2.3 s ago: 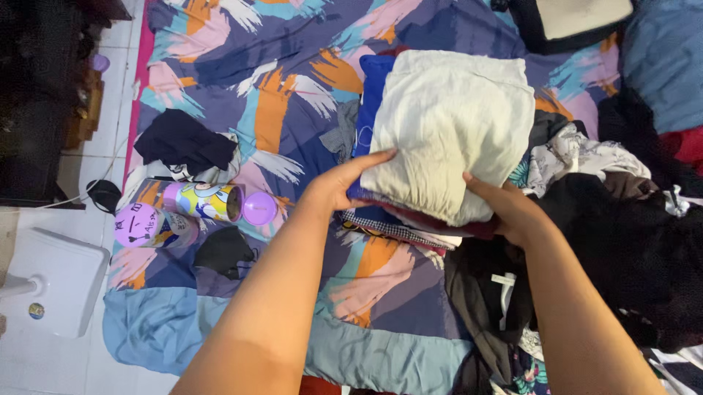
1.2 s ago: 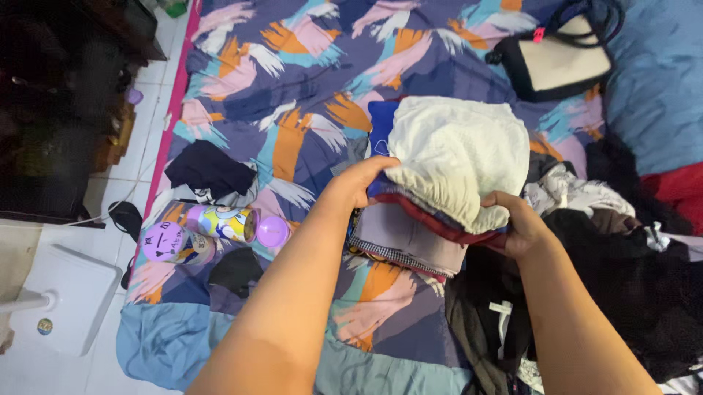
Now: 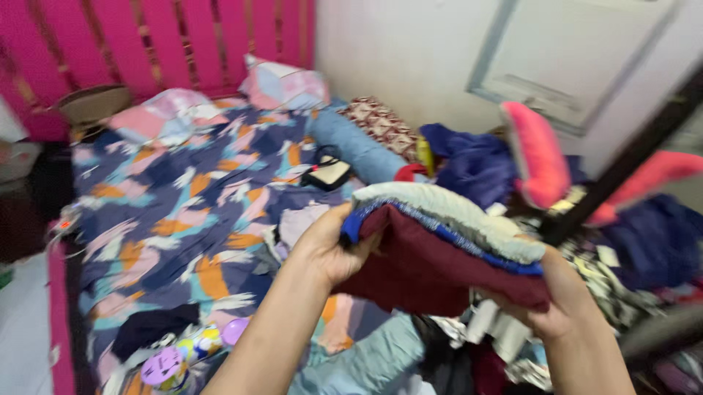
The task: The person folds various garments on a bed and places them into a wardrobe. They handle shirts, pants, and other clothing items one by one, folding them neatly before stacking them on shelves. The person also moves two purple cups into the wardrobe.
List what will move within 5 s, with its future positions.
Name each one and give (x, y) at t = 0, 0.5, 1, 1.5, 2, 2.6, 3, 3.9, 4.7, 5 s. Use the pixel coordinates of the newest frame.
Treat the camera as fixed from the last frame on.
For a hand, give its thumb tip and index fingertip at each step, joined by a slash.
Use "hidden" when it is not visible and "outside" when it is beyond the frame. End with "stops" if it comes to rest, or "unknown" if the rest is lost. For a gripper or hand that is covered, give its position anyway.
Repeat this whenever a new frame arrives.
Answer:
folded cream, blue and maroon clothes stack: (439, 247) outside hidden hidden hidden hidden hidden hidden hidden hidden
left hand: (365, 201)/(381, 204) outside unknown
right hand: (513, 237)/(483, 229) outside unknown

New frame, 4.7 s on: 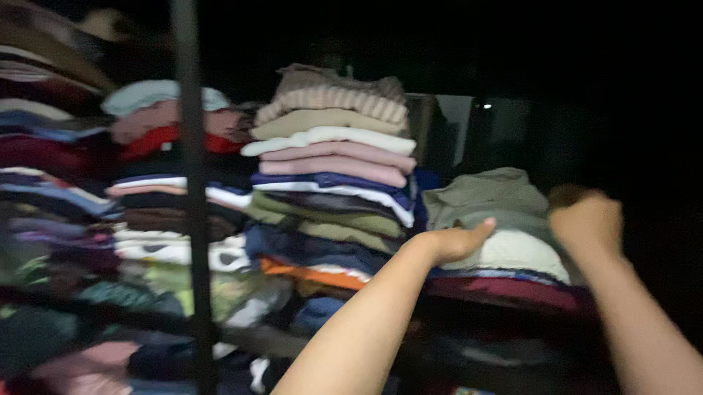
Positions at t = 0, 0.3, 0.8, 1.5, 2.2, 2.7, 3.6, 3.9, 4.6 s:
folded cream, blue and maroon clothes stack: (500, 239) (469, 332) (469, 332) hidden hidden hidden hidden hidden hidden
left hand: (494, 223)/(472, 234) (428, 210)/(428, 227) outside/(116, 337) unknown
right hand: (557, 204)/(568, 202) (490, 208)/(477, 201) (323, 379)/(312, 340) unknown

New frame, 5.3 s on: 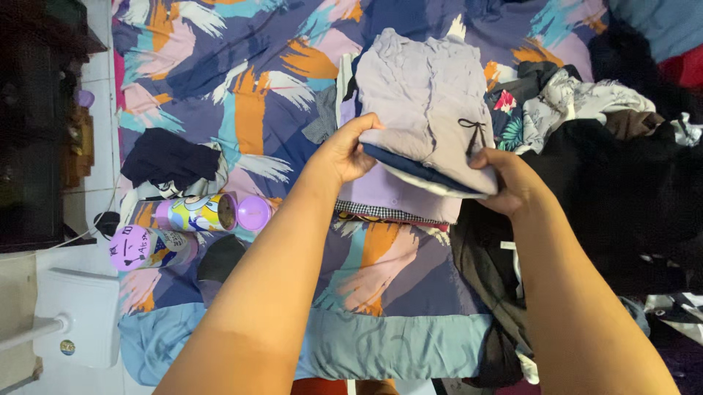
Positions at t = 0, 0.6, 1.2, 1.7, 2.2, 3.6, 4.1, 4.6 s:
folded grey-lavender, navy and white shirts stack: (423, 118) (448, 114) outside outside hidden hidden hidden hidden
left hand: (381, 120)/(381, 128) (367, 77)/(378, 91) (282, 302)/(314, 341) unknown
right hand: (474, 164)/(458, 150) (517, 107)/(488, 109) outside unknown

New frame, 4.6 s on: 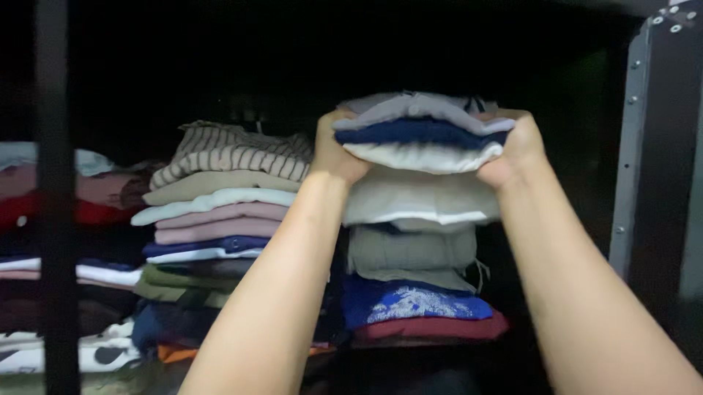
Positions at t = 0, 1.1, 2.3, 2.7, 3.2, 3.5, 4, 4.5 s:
folded grey-lavender, navy and white shirts stack: (422, 148) (426, 111) (380, 179) (378, 184) (378, 189) (378, 189) (377, 179) (333, 178)
left hand: (351, 106)/(361, 110) (327, 43)/(353, 41) (349, 173)/(355, 177) (351, 180)/(351, 187) (354, 180)/(345, 178) (355, 187)/(357, 183) (360, 154)/(353, 164) (218, 176)/(260, 192)
right hand: (484, 108)/(464, 98) (509, 43)/(473, 58) (410, 165)/(402, 171) (408, 183)/(404, 171) (398, 169)/(398, 154) (388, 182)/(385, 176) (402, 170)/(402, 160) (359, 203)/(355, 193)

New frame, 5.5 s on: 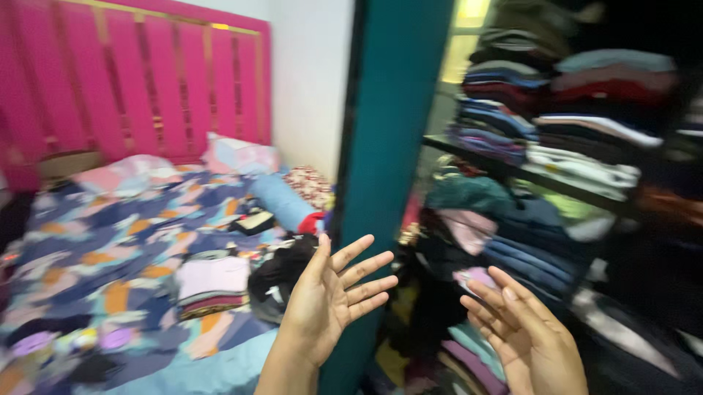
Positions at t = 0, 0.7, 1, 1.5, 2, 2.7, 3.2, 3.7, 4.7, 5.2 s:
folded lilac, checkered and magenta shirts stack: (213, 280) (213, 280) (213, 280) (213, 280) (213, 280) (196, 297) (194, 296) (195, 294) (193, 284) (197, 283)
left hand: (322, 236)/(372, 238) outside/(29, 204) outside/(57, 206) (94, 205)/(124, 213) (145, 275)/(158, 286) (162, 308)/(160, 328) (168, 299)/(166, 317) (174, 304)/(158, 322) (169, 280)/(169, 285) (170, 274)/(171, 277)
right hand: (516, 291)/(493, 273) (144, 215)/(146, 210) (146, 209)/(148, 206) (184, 214)/(183, 215) (207, 269)/(207, 275) (216, 302)/(218, 311) (214, 299)/(217, 307) (210, 295)/(215, 303) (207, 274)/(205, 279) (215, 272)/(210, 274)

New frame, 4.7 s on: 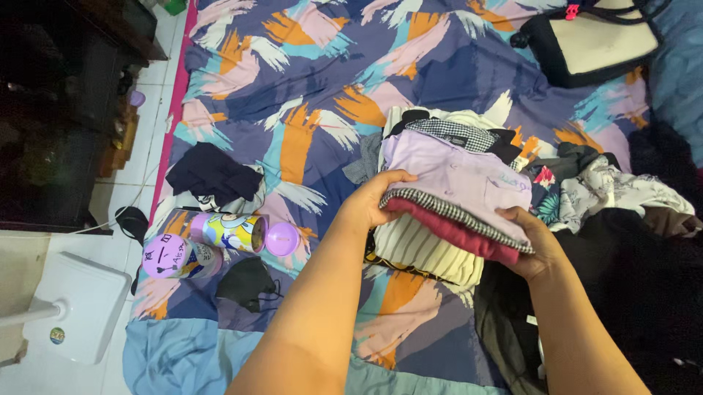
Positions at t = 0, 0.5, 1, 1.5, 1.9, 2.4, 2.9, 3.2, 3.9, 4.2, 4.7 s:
folded lilac, checkered and magenta shirts stack: (456, 192) (465, 195) (484, 209) (541, 339) outside hidden hidden hidden hidden hidden hidden
left hand: (412, 176)/(410, 179) (418, 166)/(418, 172) (413, 179)/(416, 185) (429, 306)/(428, 307) outside unknown
right hand: (501, 209)/(487, 203) (522, 205)/(502, 192) (563, 230)/(531, 210) outside/(637, 379) unknown

